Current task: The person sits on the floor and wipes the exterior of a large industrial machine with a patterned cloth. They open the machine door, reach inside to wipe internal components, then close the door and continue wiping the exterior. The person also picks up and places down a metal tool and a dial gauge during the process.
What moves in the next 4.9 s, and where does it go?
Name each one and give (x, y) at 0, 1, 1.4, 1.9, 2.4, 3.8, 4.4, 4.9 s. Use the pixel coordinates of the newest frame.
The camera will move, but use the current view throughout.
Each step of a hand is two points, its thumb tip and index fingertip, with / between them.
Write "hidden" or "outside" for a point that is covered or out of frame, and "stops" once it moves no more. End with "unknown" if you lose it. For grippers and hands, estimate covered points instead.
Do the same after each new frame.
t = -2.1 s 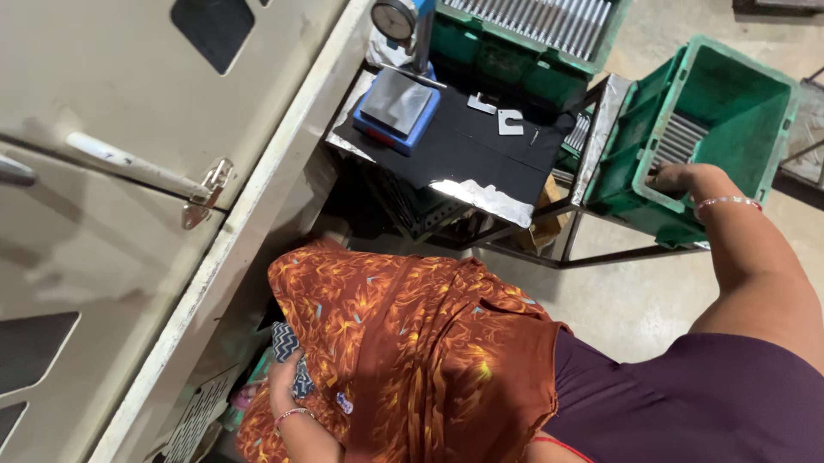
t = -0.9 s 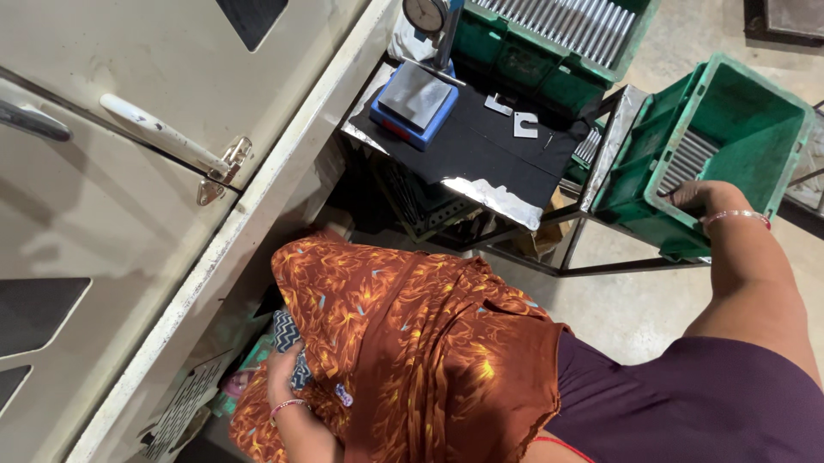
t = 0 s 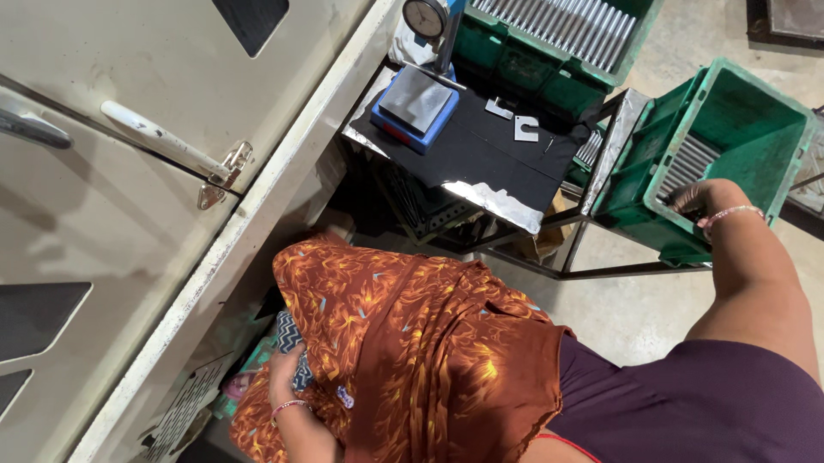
bunch of steel rods: hidden (752, 123) (563, 105) (473, 152) (466, 154) (472, 137) (483, 125) (469, 136)
right hand: (658, 227)/(660, 225) (729, 158)/(737, 151) (576, 134)/(572, 122) (506, 154)/(498, 143) (495, 138)/(470, 130) (501, 100)/(499, 83) (442, 167)/(434, 152) (483, 103)/(476, 86)

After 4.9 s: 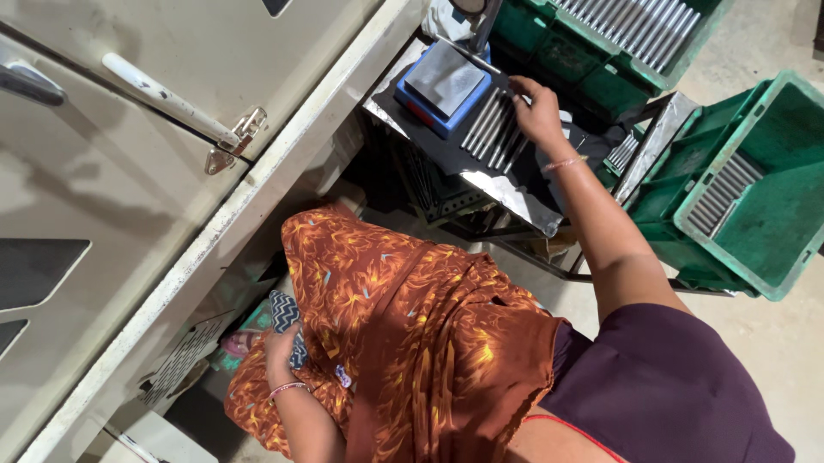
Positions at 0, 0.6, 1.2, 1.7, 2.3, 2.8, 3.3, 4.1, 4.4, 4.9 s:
black and white zigzag cloth: (287, 322) (289, 321) (291, 320) (292, 320) (293, 319) (294, 320) (293, 320) (295, 310) (289, 345) (294, 355)
left hand: (300, 316)/(289, 319) (302, 317)/(294, 319) (303, 316)/(294, 319) (305, 315)/(296, 314) (305, 315)/(296, 316) (306, 316)/(298, 315) (306, 316)/(297, 315) (314, 303)/(310, 300) (288, 338)/(315, 319) (290, 373)/(305, 346)
right hand: (516, 97)/(511, 78) (526, 99)/(522, 71) (537, 103)/(535, 73) (513, 168)/(524, 113) (517, 137)/(528, 91) (520, 146)/(531, 92) (517, 151)/(531, 88) (689, 240)/(687, 228) (684, 236)/(683, 223) (670, 219)/(670, 206)

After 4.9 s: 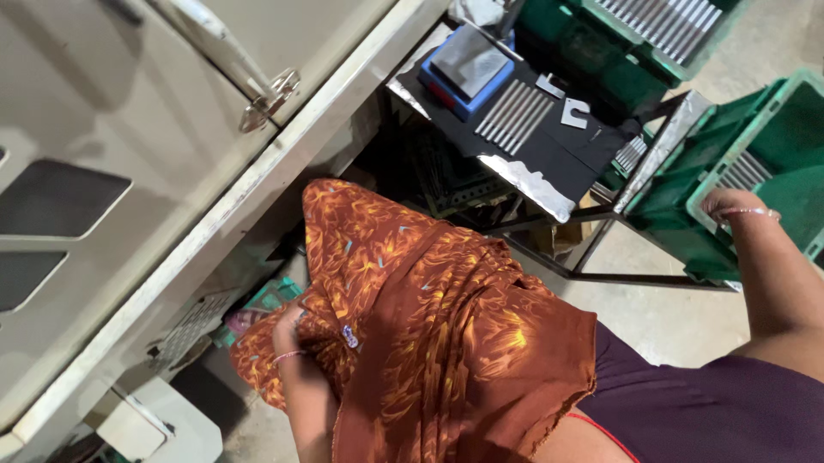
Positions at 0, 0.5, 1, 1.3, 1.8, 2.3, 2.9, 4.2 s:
bunch of steel rods: hidden hidden hidden hidden hidden (735, 180) (768, 61) (514, 123)
black and white zigzag cloth: (300, 318) (302, 330) (303, 339) (303, 335) (306, 327) (308, 325) (305, 317) (302, 290)
left hand: (295, 333)/(310, 310) (303, 338)/(310, 315) (310, 336)/(309, 312) (318, 337)/(312, 311) (306, 329)/(311, 308) (307, 320)/(315, 298) (303, 308)/(327, 293) (319, 324)/(297, 293)
right hand: (674, 206)/(674, 194) (674, 200)/(675, 189) (672, 202)/(674, 192) (671, 203)/(674, 194) (683, 187)/(686, 188) (748, 139)/(755, 141) (746, 80)/(758, 72) (480, 157)/(477, 126)

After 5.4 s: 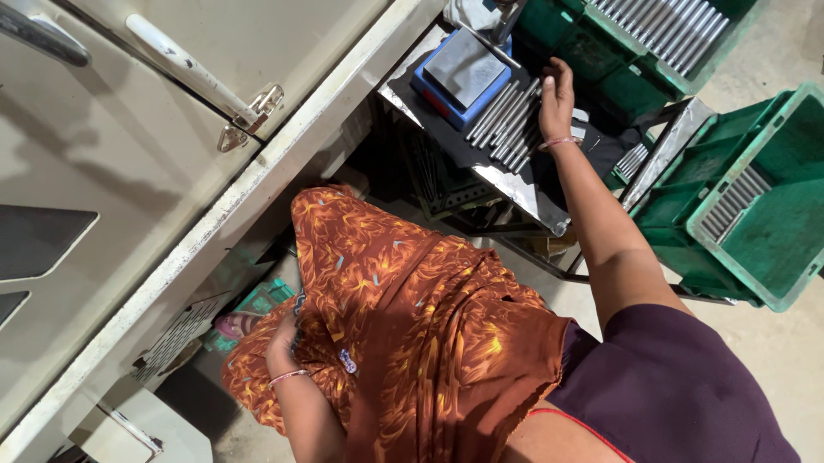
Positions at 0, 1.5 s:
left hand: (287, 340)/(311, 326) (291, 330)/(302, 309)
right hand: (548, 74)/(553, 56) (534, 70)/(528, 61)

